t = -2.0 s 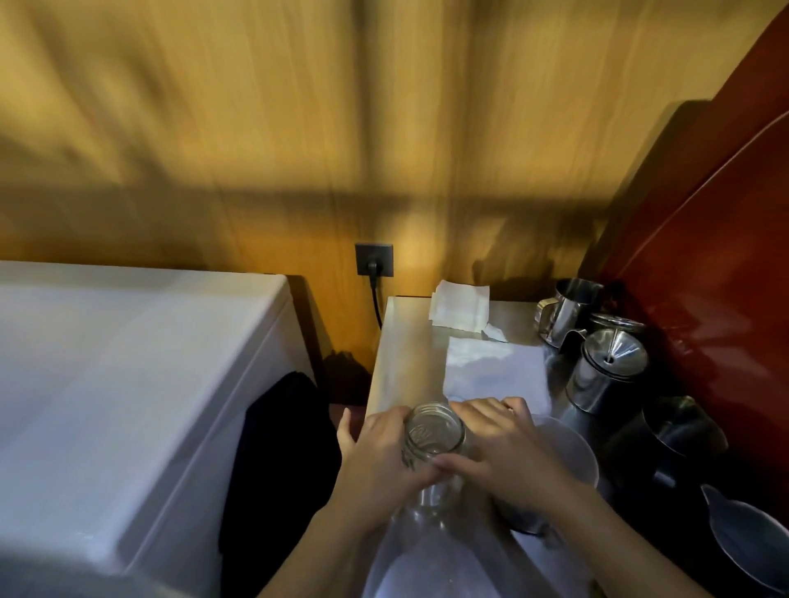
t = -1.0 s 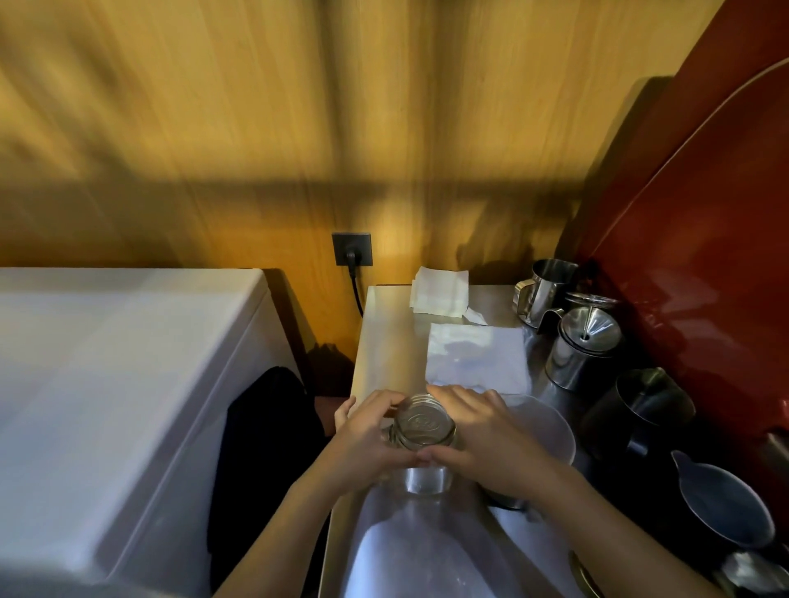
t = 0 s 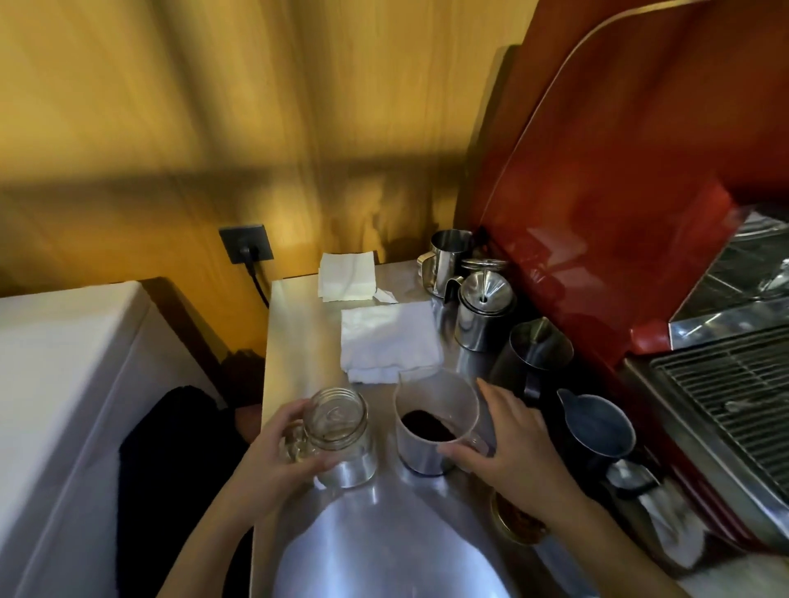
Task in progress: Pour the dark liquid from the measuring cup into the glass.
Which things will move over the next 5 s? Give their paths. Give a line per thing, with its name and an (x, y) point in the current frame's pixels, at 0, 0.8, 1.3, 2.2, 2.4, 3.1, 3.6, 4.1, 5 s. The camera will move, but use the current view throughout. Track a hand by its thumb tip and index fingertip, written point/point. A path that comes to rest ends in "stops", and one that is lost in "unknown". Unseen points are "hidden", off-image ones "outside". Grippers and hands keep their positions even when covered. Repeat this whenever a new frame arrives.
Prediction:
clear plastic measuring cup: (435, 419) (419, 414) (414, 387) (356, 361) (352, 365) (342, 364) (331, 364) (327, 364) (321, 363)
left hand: (339, 468)/(324, 409) (339, 468)/(325, 405) (349, 474)/(321, 404) (358, 467)/(328, 399) (360, 465)/(326, 398) (367, 456)/(331, 395) stops
right hand: (438, 444)/(470, 371) (441, 400)/(449, 413) (454, 356)/(447, 346) (358, 313)/(381, 307) (345, 320)/(346, 310) (326, 331)/(335, 317) (311, 353)/(321, 330) (317, 359)/(324, 334) (320, 358)/(334, 337)

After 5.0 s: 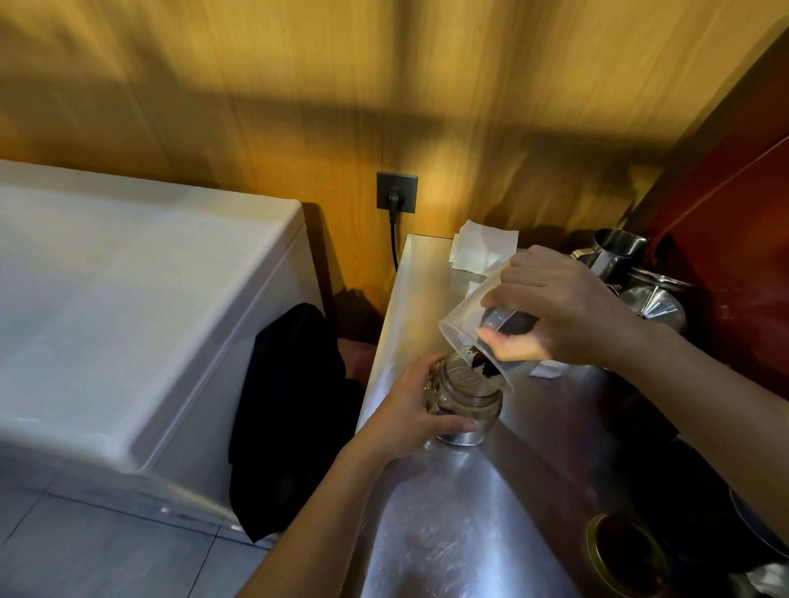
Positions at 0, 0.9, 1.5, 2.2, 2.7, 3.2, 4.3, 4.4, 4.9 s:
right hand: (476, 319)/(495, 303) (474, 323)/(491, 307) (473, 322)/(488, 308) (475, 322)/(492, 310) (474, 322)/(495, 311) (474, 320)/(496, 308) (479, 318)/(507, 316) stops

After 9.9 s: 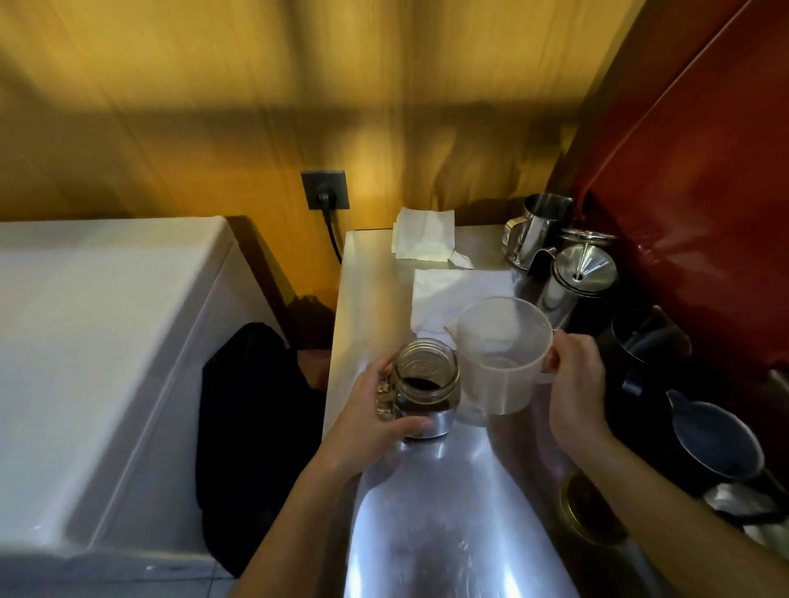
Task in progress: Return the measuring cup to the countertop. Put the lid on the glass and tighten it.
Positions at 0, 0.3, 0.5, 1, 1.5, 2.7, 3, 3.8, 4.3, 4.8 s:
glass mason jar with handle: (424, 390) (424, 390) (424, 390) (421, 393) (422, 401) (420, 436) stops
clear plastic measuring cup: (501, 354) (512, 369) (515, 376) (518, 380) (514, 368) stops
gold metal jar lid: (593, 508) (593, 508) (593, 508) (593, 508) (598, 497) (443, 405) (422, 412) stops
left hand: (435, 425)/(408, 354) (438, 428)/(410, 356) (434, 429)/(409, 359) (424, 434)/(405, 365) (425, 443)/(404, 367) (432, 466)/(410, 384) (434, 465)/(408, 383) (434, 468)/(409, 380) (441, 459)/(417, 381) (438, 459)/(413, 381)
right hand: (556, 333)/(553, 351) (564, 358)/(557, 371) (564, 367)/(558, 379) (562, 383)/(564, 373) (550, 486)/(589, 445) (415, 428)/(430, 355) (403, 435)/(402, 366) (418, 445)/(386, 366) (400, 445)/(405, 361) (408, 448)/(398, 364)

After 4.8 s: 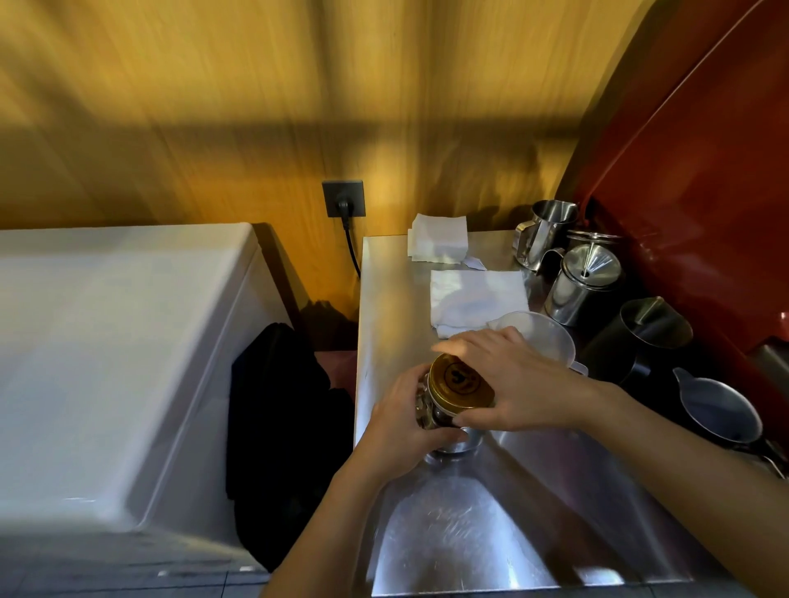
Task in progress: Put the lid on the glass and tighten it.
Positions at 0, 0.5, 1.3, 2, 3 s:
left hand: (470, 432)/(443, 364) (474, 436)/(449, 365) (476, 431)/(446, 365) (467, 447)/(462, 372) (485, 442)/(461, 373)
right hand: (447, 417)/(433, 346) (453, 394)/(449, 336) (442, 417)/(434, 338) (451, 421)/(428, 365) (443, 417)/(434, 362)

